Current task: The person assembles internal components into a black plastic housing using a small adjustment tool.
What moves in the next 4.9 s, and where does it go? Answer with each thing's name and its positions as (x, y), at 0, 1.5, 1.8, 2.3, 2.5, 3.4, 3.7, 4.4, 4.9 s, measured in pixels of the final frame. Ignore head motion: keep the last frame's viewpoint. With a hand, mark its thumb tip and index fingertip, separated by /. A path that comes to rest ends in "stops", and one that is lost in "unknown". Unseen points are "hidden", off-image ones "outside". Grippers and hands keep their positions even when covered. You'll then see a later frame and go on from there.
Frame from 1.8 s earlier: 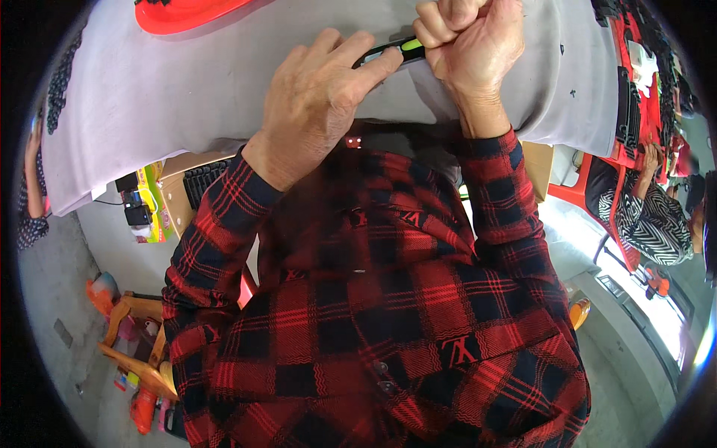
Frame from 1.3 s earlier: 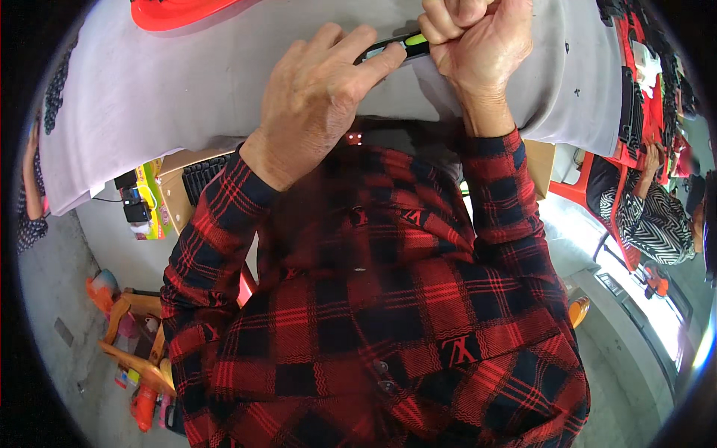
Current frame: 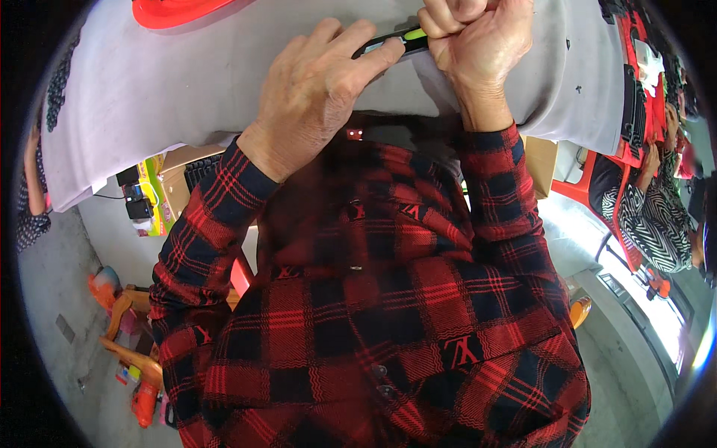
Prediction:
long black plastic housing: (403, 44) (406, 44) (405, 42) (403, 44) (405, 43) (385, 49) (381, 49) (407, 53) (395, 66)
left hand: (363, 71)/(394, 46) (361, 72)/(397, 47) (361, 70)/(396, 46) (360, 72)/(395, 49) (363, 71)/(397, 45) (341, 79)/(353, 39) (334, 68)/(343, 24) (399, 46)/(387, 1) (388, 70)/(406, 40)
right hand: outside/(483, 17) outside/(480, 13) outside/(478, 13) outside/(457, 9) outside/(464, 10) (430, 41)/(440, 20) (422, 51)/(447, 38) (385, 87)/(435, 88) (399, 105)/(420, 107)

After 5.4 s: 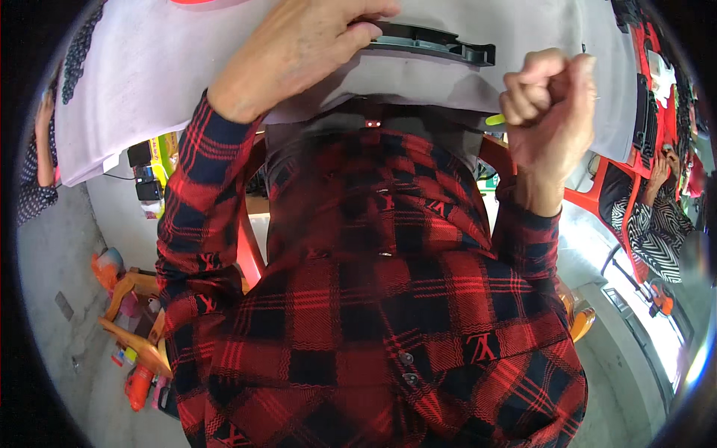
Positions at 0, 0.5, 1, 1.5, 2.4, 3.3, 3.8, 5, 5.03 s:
long black plastic housing: (401, 38) (391, 38) (389, 40) stops
small lime-green adjustment tool: (501, 119) (436, 38) (398, 38) (393, 38) (386, 36) stops
left hand: (380, 34)/(392, 13) (376, 56)/(360, 35) (367, 58)/(367, 38) (375, 62)/(377, 43) (356, 27)/(351, 1) (369, 32)/(375, 28) (372, 33)/(379, 27) (362, 34)/(378, 27) (362, 35)/(379, 27)
right hand: (593, 59)/(526, 70) outside/(521, 28) outside/(459, 15) outside/(456, 15) outside/(441, 11) outside/(445, 12) outside/(447, 11) outside/(448, 14) outside/(451, 14)

